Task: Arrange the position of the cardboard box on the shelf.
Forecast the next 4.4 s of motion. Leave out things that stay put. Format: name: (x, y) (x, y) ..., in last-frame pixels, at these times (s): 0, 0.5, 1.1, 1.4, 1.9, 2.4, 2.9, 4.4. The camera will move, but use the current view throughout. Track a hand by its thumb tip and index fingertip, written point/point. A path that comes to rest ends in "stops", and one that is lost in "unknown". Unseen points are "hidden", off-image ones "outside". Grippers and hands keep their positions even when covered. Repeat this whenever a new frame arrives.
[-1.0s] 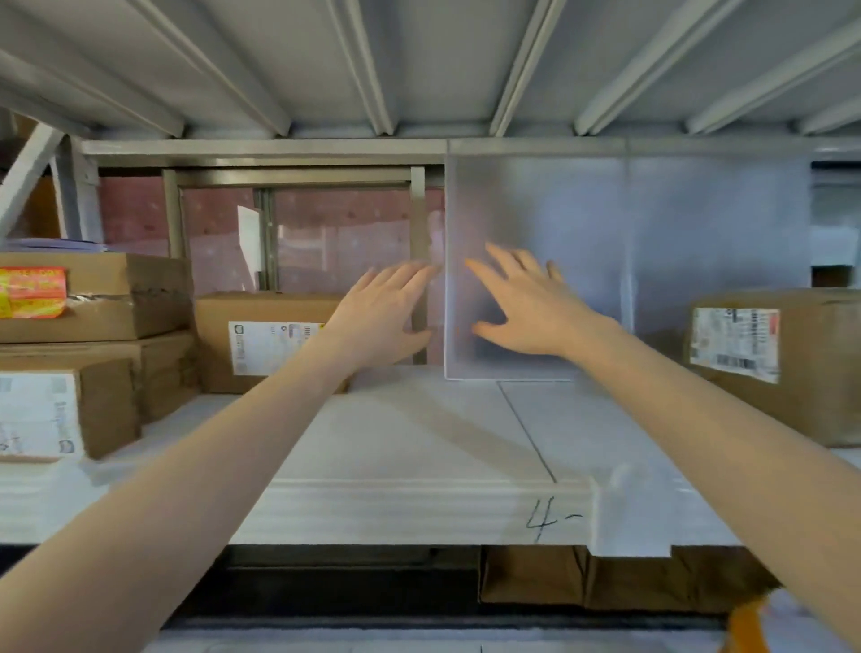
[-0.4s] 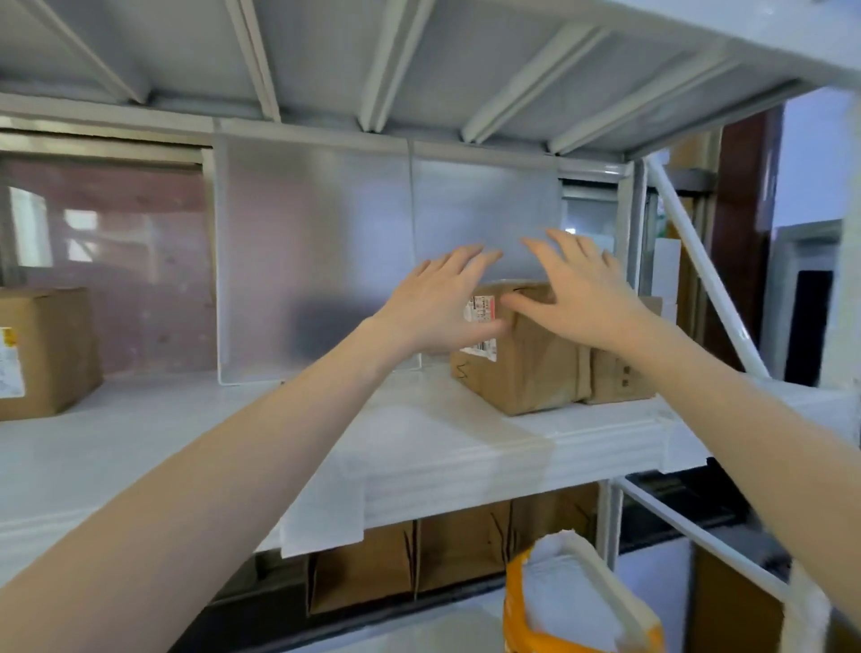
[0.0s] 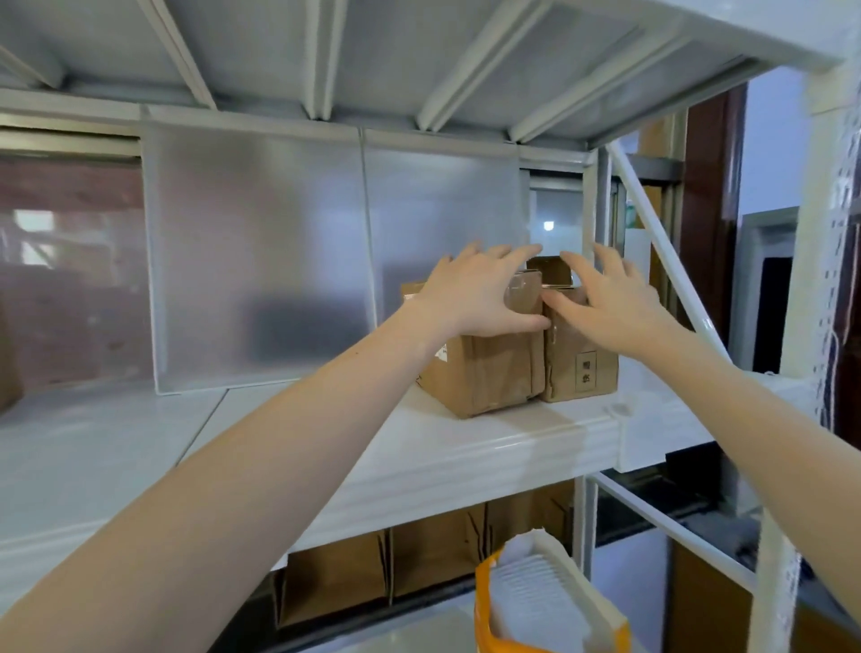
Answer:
cardboard box with white and red shipping label: (478, 347) (448, 346) (159, 345) outside outside outside outside outside
long cardboard box with yellow-red fragile sticker: (579, 346) (551, 341) (292, 331) (90, 352) outside outside outside outside
left hand: (546, 318)/(537, 243) (494, 308)/(497, 261) (213, 267)/(207, 206) outside outside outside outside outside
right hand: (541, 288)/(560, 247) (509, 316)/(548, 280) (266, 287)/(328, 260) (97, 301)/(187, 268) outside/(103, 190) outside outside outside

